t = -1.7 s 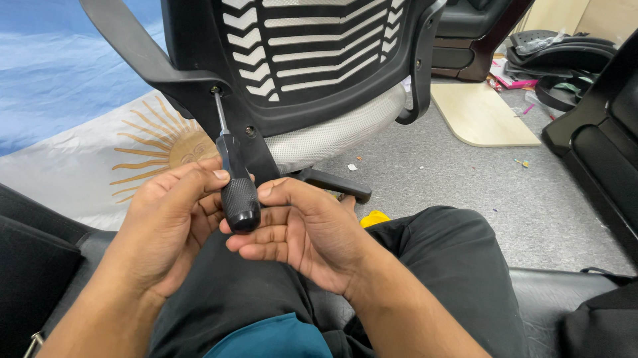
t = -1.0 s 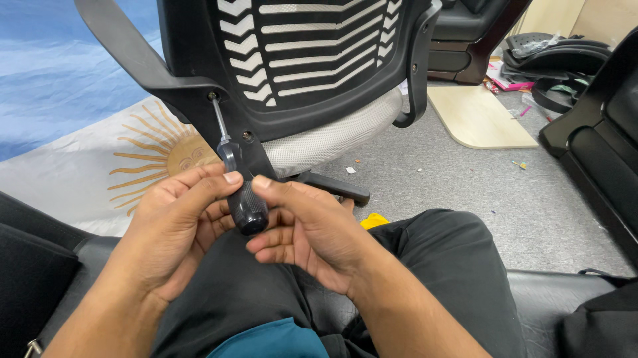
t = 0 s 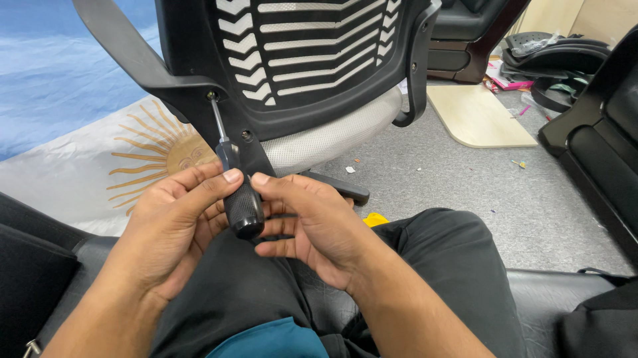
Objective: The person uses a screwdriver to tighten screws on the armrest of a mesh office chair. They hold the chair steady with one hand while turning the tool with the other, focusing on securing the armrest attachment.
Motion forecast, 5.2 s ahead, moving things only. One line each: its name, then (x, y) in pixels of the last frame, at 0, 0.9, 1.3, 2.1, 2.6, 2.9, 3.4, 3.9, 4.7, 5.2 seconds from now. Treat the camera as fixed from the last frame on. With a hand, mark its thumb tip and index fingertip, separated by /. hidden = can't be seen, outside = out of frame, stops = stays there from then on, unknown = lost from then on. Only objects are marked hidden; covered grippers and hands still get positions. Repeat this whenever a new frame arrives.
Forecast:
left hand: (230, 173)/(240, 167) (225, 178)/(237, 172) (235, 180)/(232, 174) (240, 175)/(246, 177) (233, 179)/(240, 173) (229, 183)/(242, 170) (234, 176)/(237, 169) (222, 184)/(248, 174) (219, 179)/(244, 172) (229, 173)/(238, 165)
right hand: (263, 177)/(259, 199) (264, 193)/(267, 194) (254, 195)/(266, 196) (267, 190)/(268, 197) (254, 182)/(261, 195) (273, 191)/(247, 213) (251, 200)/(261, 195) (257, 197)/(257, 194) (260, 201)/(257, 192) (248, 202)/(258, 194)

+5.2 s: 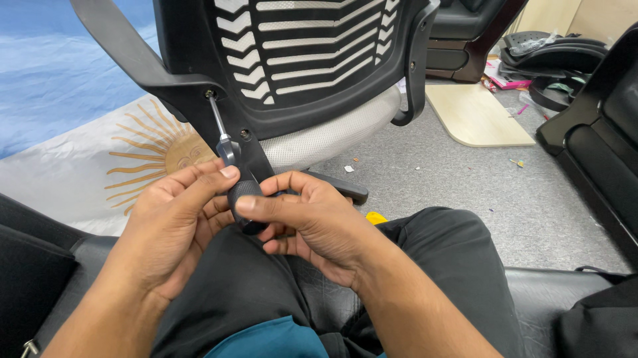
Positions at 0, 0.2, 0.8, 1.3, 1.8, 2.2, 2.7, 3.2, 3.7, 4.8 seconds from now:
left hand: (228, 172)/(236, 164) (221, 171)/(234, 161) (220, 171)/(232, 177) (225, 164)/(242, 178) (214, 171)/(231, 167) (224, 165)/(236, 173) (214, 172)/(231, 160) (222, 172)/(226, 158) (213, 170)/(230, 152) (230, 169)/(232, 159)
right hand: (247, 201)/(257, 193) (271, 190)/(255, 197) (253, 185)/(259, 199) (254, 208)/(259, 193) (264, 199)/(252, 200) (249, 209)/(259, 191) (258, 207)/(254, 196) (245, 212)/(257, 189) (250, 207)/(255, 189) (258, 199)/(267, 186)

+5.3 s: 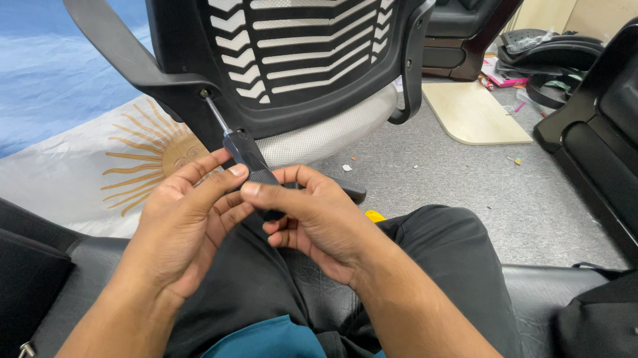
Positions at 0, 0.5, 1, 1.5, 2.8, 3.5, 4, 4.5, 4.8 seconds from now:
black-handled screwdriver: (247, 159) (250, 160) (252, 156) (258, 156) (254, 152) (255, 152) stops
left hand: (236, 168)/(238, 150) (237, 170)/(248, 149) (243, 165)/(256, 154) (245, 162)/(257, 154) (253, 164)/(259, 149) (253, 160)/(258, 157) (251, 170)/(269, 152) (257, 159)/(267, 162) (253, 161)/(260, 157)
right hand: (252, 187)/(261, 188) (279, 173)/(278, 181) (269, 160)/(274, 174) (281, 177)/(289, 175) (280, 170)/(285, 181) (268, 187)/(288, 162) (288, 165)/(288, 165) (266, 197)/(289, 158) (262, 187)/(286, 176)

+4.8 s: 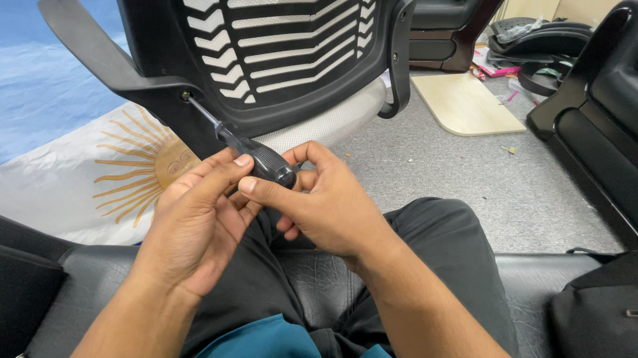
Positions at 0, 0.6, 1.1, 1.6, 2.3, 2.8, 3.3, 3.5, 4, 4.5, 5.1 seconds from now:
left hand: (240, 160)/(248, 155) (244, 155)/(251, 170) (245, 164)/(258, 163) (243, 171)/(265, 157) (245, 161)/(259, 163) (235, 166)/(259, 154) (242, 158)/(249, 167) (250, 160)/(254, 174) (246, 163)/(253, 165) (242, 170)/(248, 167) (271, 180)/(266, 216)
right hand: (250, 186)/(275, 174) (255, 183)/(281, 152) (247, 197)/(285, 159) (284, 157)/(262, 193) (251, 204)/(276, 163) (296, 150)/(259, 202) (258, 192)/(287, 188) (258, 205)/(284, 178) (296, 145)/(285, 205) (277, 171)/(284, 206) (262, 214)/(304, 199)

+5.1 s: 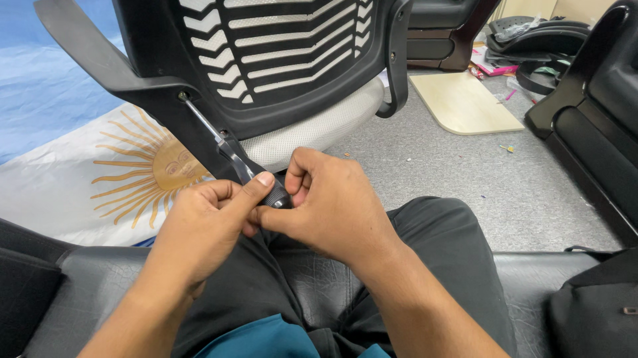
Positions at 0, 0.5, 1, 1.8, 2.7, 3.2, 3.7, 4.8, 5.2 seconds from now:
left hand: (268, 179)/(264, 216) (236, 176)/(267, 181) (233, 175)/(286, 165) (254, 174)/(258, 200) (238, 168)/(268, 166) (239, 162)/(262, 179) (254, 171)/(262, 188) (264, 164)/(272, 194) (263, 169)/(268, 189)
right hand: (259, 214)/(302, 199) (284, 164)/(282, 221) (286, 171)/(251, 201) (267, 213)/(295, 196) (291, 158)/(259, 206) (275, 177)/(286, 207) (267, 209)/(300, 194) (266, 206)/(305, 210) (264, 216)/(296, 198)

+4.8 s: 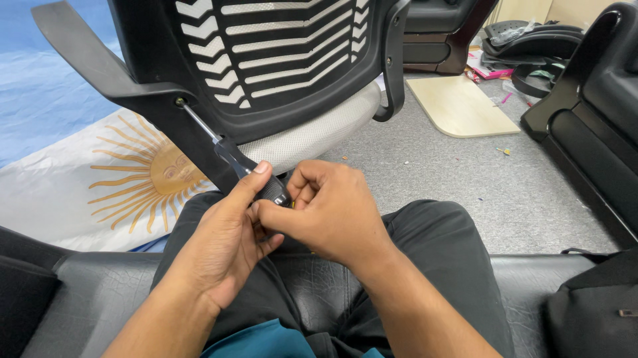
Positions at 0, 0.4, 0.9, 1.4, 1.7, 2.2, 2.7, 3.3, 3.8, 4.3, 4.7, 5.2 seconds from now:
left hand: (260, 167)/(269, 197) (260, 173)/(265, 193) (239, 171)/(270, 176) (227, 174)/(271, 159) (236, 167)/(281, 158) (247, 172)/(264, 193) (254, 174)/(262, 185) (239, 192)/(262, 174) (257, 187)/(275, 184) (256, 189)/(260, 194) (263, 185)/(269, 194) (255, 181)/(277, 175)
right hand: (263, 209)/(301, 213) (261, 220)/(293, 201) (293, 152)/(268, 228) (288, 172)/(236, 212) (281, 172)/(257, 215) (266, 200)/(291, 205) (253, 216)/(293, 220) (295, 173)/(263, 224) (285, 180)/(277, 217) (275, 201)/(299, 203) (267, 217)/(301, 199) (253, 207)/(266, 223)

